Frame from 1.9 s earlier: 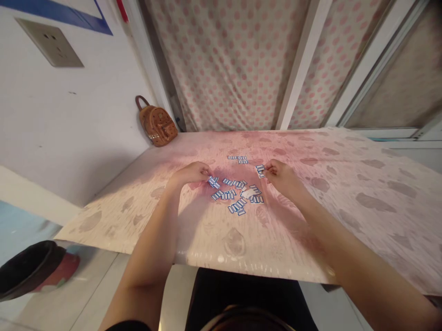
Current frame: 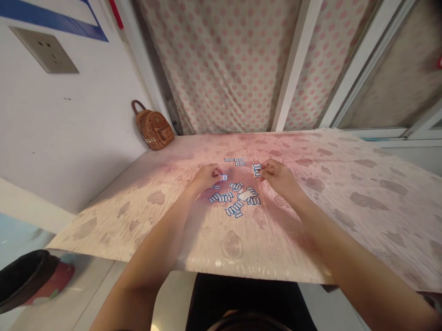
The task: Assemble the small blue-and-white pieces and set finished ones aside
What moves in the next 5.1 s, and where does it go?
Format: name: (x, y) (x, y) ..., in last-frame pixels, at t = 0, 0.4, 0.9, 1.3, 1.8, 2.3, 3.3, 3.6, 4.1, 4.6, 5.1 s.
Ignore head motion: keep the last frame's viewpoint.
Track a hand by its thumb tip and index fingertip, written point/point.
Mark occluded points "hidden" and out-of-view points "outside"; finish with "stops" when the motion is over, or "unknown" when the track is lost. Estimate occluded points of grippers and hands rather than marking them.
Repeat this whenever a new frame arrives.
blue-and-white striped piece assembly: (257, 170) (258, 170) (258, 169) (259, 168) (260, 167) (260, 167) (248, 178) (242, 185) (252, 173) (254, 171) (255, 170)
small blue-and-white striped piece: (235, 187) (235, 185) (232, 173) hidden hidden hidden hidden hidden hidden hidden hidden
left hand: (222, 178)/(222, 175) (236, 187)/(233, 183) (233, 176)/(232, 172) (240, 185)/(235, 183) (241, 175)/(238, 173) (237, 191)/(237, 187) (231, 181)/(230, 180) (230, 179)/(231, 176) (235, 190)/(236, 184) (246, 198)/(243, 194) (246, 198)/(244, 193)
right hand: (262, 172)/(261, 172) (263, 171)/(261, 171) (264, 171)/(262, 171) (264, 169)/(263, 170) (266, 169)/(265, 170) (268, 170)/(264, 170) (248, 182)/(252, 181) (245, 187)/(247, 187) (254, 176)/(255, 176) (256, 172)/(258, 174) (257, 171)/(258, 173)

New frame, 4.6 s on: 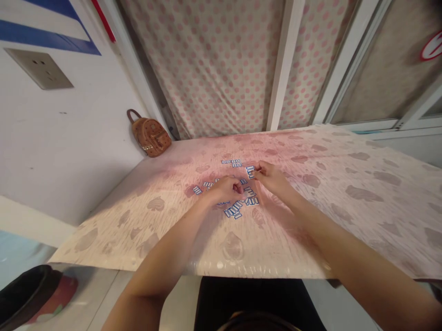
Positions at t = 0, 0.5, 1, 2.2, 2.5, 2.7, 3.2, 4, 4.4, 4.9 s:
blue-and-white striped piece assembly: (250, 172) (251, 171) (253, 169) (262, 174) (248, 182) (251, 178) (264, 169) (268, 162) (265, 163) (263, 162)
left hand: (245, 198)/(242, 195) (244, 198)/(242, 193) (239, 189)/(234, 193) (236, 193)/(237, 192) (238, 192)/(239, 192) (238, 192)/(240, 191) (236, 193)/(237, 194) (238, 187)/(238, 187) (245, 195)/(243, 192) (252, 200)/(252, 197)
right hand: (252, 173)/(254, 174) (253, 172)/(254, 173) (254, 170)/(256, 171) (265, 175)/(267, 176) (248, 183)/(252, 182) (251, 180)/(252, 179) (261, 171)/(267, 171) (268, 163)/(271, 165) (266, 163)/(270, 164) (261, 163)/(263, 164)

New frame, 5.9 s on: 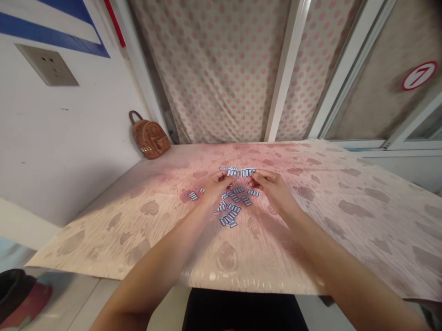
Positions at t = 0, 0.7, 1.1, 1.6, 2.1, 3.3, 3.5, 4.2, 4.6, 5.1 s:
blue-and-white striped piece assembly: (247, 173) (245, 178) (245, 178) (245, 177) (244, 178) (244, 177) (244, 177) (231, 172) (229, 170) (224, 166)
small blue-and-white striped piece: (233, 172) (240, 179) hidden hidden hidden hidden hidden hidden hidden hidden
left hand: (239, 176)/(234, 177) (243, 182)/(242, 180) (240, 178)/(242, 179) (241, 178)/(242, 179) (241, 177)/(243, 178) (243, 177)/(244, 179) (242, 177)/(243, 180) (230, 171)/(231, 173) (225, 170)/(227, 172) (221, 165)/(223, 168)
right hand: (251, 173)/(250, 179) (247, 180)/(250, 183) (248, 180)/(250, 182) (247, 181)/(252, 184) (248, 177)/(249, 181) (248, 177)/(251, 183) (248, 176)/(252, 184) (256, 194)/(256, 192) (260, 189)/(259, 190) (257, 181)/(252, 181)

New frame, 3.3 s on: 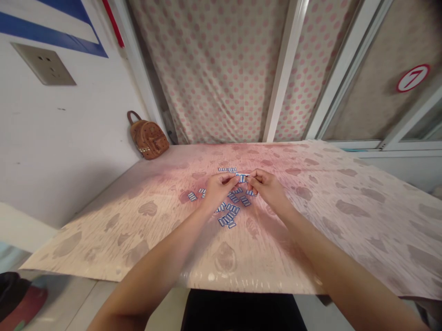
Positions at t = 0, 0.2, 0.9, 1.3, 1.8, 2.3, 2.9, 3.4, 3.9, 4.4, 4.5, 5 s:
blue-and-white striped piece assembly: (242, 177) (243, 178) (230, 172) (227, 171) (223, 167) (225, 170) (226, 171) (226, 171) (227, 171) (226, 172) (226, 172) (236, 177)
small blue-and-white striped piece: hidden hidden hidden hidden hidden (233, 215) (237, 206) (239, 203) (245, 221) stops
small blue-and-white striped piece: hidden hidden hidden hidden hidden hidden hidden (235, 208) (235, 208) (234, 208) (234, 208) (241, 181)
left hand: (241, 177)/(242, 179) (241, 177)/(242, 180) (229, 172)/(230, 174) (224, 170)/(226, 172) (220, 166)/(222, 169) (221, 169)/(225, 171) (223, 170)/(225, 173) (224, 170)/(225, 172) (224, 170)/(225, 173) (223, 170)/(225, 172) (224, 170)/(225, 173) (233, 176)/(235, 178)
right hand: (247, 177)/(250, 183) (247, 176)/(250, 184) (255, 194)/(254, 193) (259, 189)/(258, 190) (255, 182)/(250, 181) (234, 222)/(229, 217) (241, 206)/(240, 209) (244, 206)/(238, 202) (249, 204)/(245, 207) (242, 209)/(242, 206) (243, 207)/(241, 206) (247, 181)/(248, 183)

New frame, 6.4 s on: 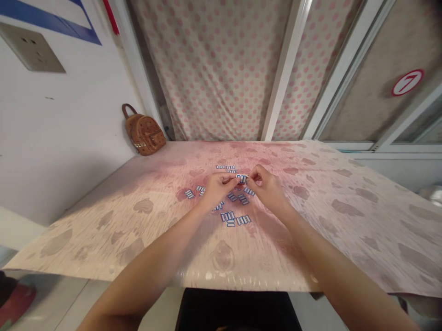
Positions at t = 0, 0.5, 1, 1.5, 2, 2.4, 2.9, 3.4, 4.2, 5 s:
blue-and-white striped piece assembly: (242, 178) (241, 178) (241, 177) (239, 177) (215, 160) (215, 159) (217, 161) (220, 166) (220, 166) (223, 169)
small blue-and-white striped piece: hidden hidden hidden hidden (216, 206) (214, 207) (215, 207) (230, 192) hidden hidden
left hand: (243, 178)/(245, 179) (241, 177)/(241, 179) (240, 177)/(240, 179) (240, 177)/(240, 179) (211, 159)/(213, 160) (212, 159)/(215, 160) (214, 161)/(217, 163) (218, 166)/(220, 167) (217, 165)/(219, 167) (217, 168)/(221, 170)
right hand: (249, 179)/(252, 181) (244, 183)/(239, 171) (244, 183)/(236, 175) (245, 178)/(245, 180) (234, 194)/(224, 196) (224, 204)/(215, 201) (225, 203)/(224, 202) (236, 192)/(236, 194) (219, 212)/(217, 210) (219, 212)/(216, 221)

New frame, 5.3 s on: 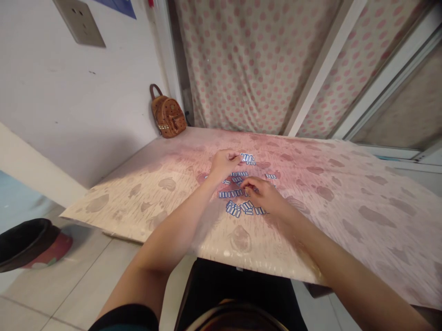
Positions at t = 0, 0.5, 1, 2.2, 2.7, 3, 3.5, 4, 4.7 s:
blue-and-white striped piece assembly: (247, 158) (247, 158) (252, 161) (261, 171) (262, 171) (264, 172) (264, 171) (253, 160) (244, 154)
small blue-and-white striped piece: (238, 193) (239, 192) (259, 168) hidden hidden hidden hidden hidden hidden
left hand: (242, 157)/(245, 159) (243, 157)/(245, 160) (250, 161)/(251, 164) (264, 172)/(263, 171) (264, 170)/(263, 172) (264, 169)/(261, 172) (265, 169)/(263, 172) (251, 159)/(250, 161) (242, 154)/(243, 155)
right hand: (247, 190)/(241, 192) (240, 195)/(238, 190) (262, 173)/(259, 174) (271, 172)/(266, 177) (268, 172)/(268, 173) (264, 176)/(261, 165) (264, 175)/(259, 167) (283, 169)/(275, 166) (267, 192)/(260, 189)

